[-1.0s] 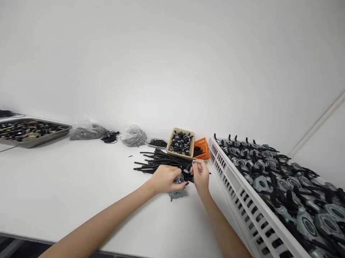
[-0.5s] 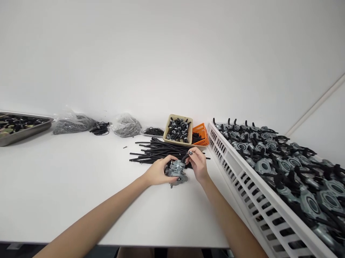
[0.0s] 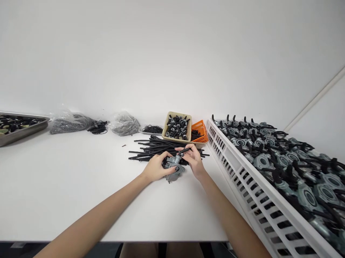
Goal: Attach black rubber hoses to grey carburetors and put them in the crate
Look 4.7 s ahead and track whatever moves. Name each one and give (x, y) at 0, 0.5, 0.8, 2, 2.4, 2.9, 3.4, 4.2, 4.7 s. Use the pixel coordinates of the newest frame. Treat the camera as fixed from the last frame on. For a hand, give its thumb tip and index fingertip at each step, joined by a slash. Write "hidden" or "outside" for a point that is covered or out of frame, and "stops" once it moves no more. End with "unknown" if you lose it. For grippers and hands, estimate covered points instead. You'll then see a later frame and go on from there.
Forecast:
right hand: (182, 154)/(186, 150) (179, 155)/(179, 151) (180, 155)/(179, 151) (180, 154)/(175, 155) stops

